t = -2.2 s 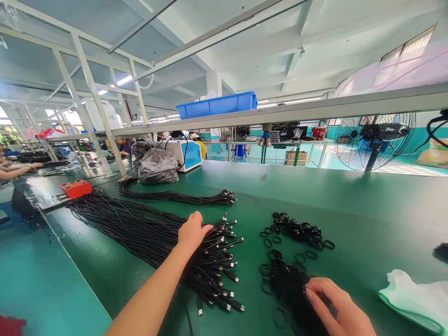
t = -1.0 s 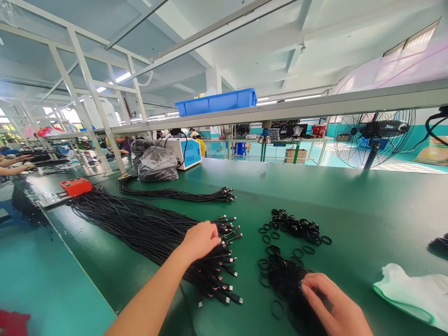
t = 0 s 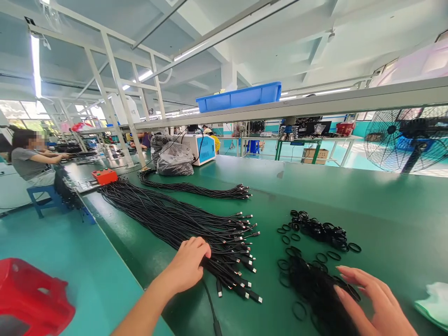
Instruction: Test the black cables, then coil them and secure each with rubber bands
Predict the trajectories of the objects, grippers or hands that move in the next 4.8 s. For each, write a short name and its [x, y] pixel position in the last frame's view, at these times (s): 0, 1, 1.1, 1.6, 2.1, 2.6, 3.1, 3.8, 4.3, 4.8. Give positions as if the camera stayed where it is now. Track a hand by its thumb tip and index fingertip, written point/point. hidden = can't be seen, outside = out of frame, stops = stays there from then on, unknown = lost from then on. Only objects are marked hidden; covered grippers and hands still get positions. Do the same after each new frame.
bunch of black cables: [175, 231] [175, 229] [175, 228] [173, 238] [169, 240] [170, 240] [169, 239] [165, 236] [172, 227] [222, 236]
white work glove: [435, 306] [435, 306] [435, 306] [435, 306] [435, 306] [435, 306] [435, 306] [435, 306] [435, 306] outside
left hand: [195, 267]/[209, 258] [208, 256]/[214, 253] [207, 255]/[213, 252] [205, 264]/[210, 265] [202, 278]/[208, 274] [205, 275]/[208, 272] [207, 271]/[210, 268] [184, 253]/[190, 254] [198, 274]/[198, 274] [281, 256]/[272, 260]
right hand: [337, 287]/[336, 272] [242, 257]/[235, 259] [239, 257]/[235, 263] [286, 254]/[266, 253] [217, 250]/[212, 256] [223, 237]/[221, 234] [231, 258]/[223, 249] [242, 263]/[242, 266] [259, 265]/[264, 269] outside

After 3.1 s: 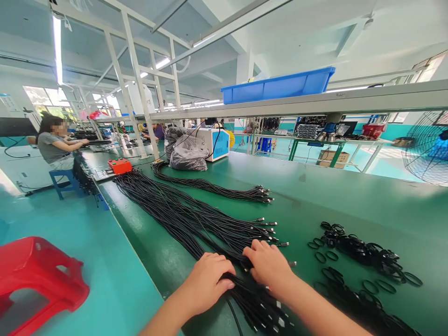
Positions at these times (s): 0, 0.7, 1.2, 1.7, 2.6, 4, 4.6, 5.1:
bunch of black cables: [190, 243] [189, 241] [201, 235] [256, 249] stops
left hand: [231, 282]/[235, 279] [205, 258]/[211, 260] [222, 286]/[222, 286] [334, 285]/[320, 287] unknown
right hand: [257, 270]/[245, 257] [272, 279]/[270, 281] [298, 288]/[303, 292] outside unknown

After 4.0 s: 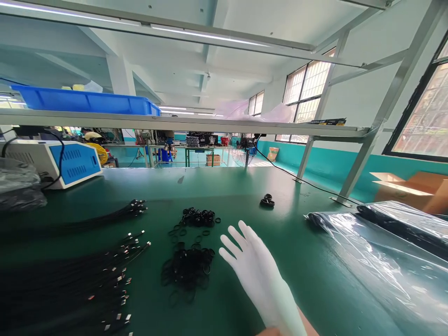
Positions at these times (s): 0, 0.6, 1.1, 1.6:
white work glove: [258, 271] [268, 250] [249, 248] [248, 248]
right hand: [253, 233]/[243, 223] [262, 211]/[246, 201] [226, 235]/[226, 228] [224, 231]/[225, 228]

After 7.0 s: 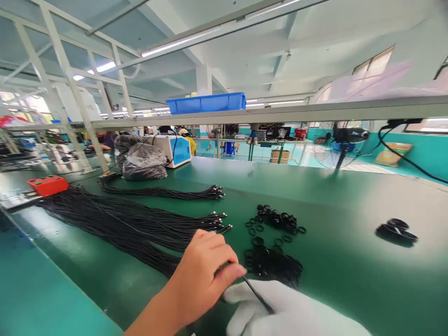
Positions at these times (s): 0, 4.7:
black USB cable: [249, 285] [307, 285]

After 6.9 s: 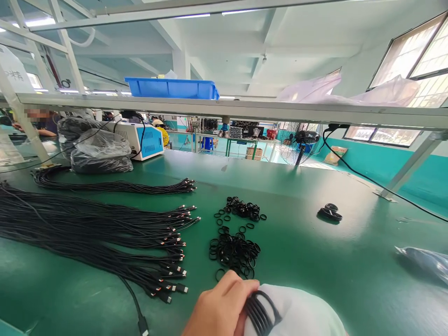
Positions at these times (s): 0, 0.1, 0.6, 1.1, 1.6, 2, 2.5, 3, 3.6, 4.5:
black USB cable: [259, 311] [259, 312] [239, 304] [235, 286] [234, 284] [229, 286] [231, 283] [254, 256] [248, 256] [231, 270]
black rubber band: hidden hidden hidden hidden hidden hidden hidden hidden [230, 264] [232, 292]
left hand: [238, 308]/[259, 292] [238, 307]/[258, 293] [223, 288]/[242, 293] [223, 275]/[242, 283] [232, 277]/[231, 267] [215, 277]/[233, 278] [220, 278]/[232, 257] [206, 250]/[210, 255] [228, 256]/[226, 266] [230, 305]/[239, 263]
right hand: [258, 305]/[238, 300] [257, 307]/[237, 299] [275, 284]/[248, 253] unknown

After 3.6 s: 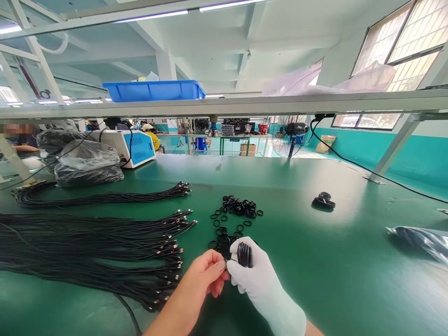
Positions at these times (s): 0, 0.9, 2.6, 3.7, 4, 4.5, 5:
black USB cable: [244, 258] [228, 274] [223, 272] [221, 276] [221, 276] [219, 272] [227, 269]
black rubber band: [226, 269] [230, 299] [223, 272] hidden hidden hidden [227, 269]
left hand: [224, 261]/[222, 271] [228, 313]/[235, 266] [221, 261]/[230, 253] [209, 264]/[222, 257] [206, 266]/[224, 256] [206, 257]/[221, 254] [215, 256]/[222, 242]
right hand: [231, 265]/[232, 254] [221, 305]/[223, 242] unknown

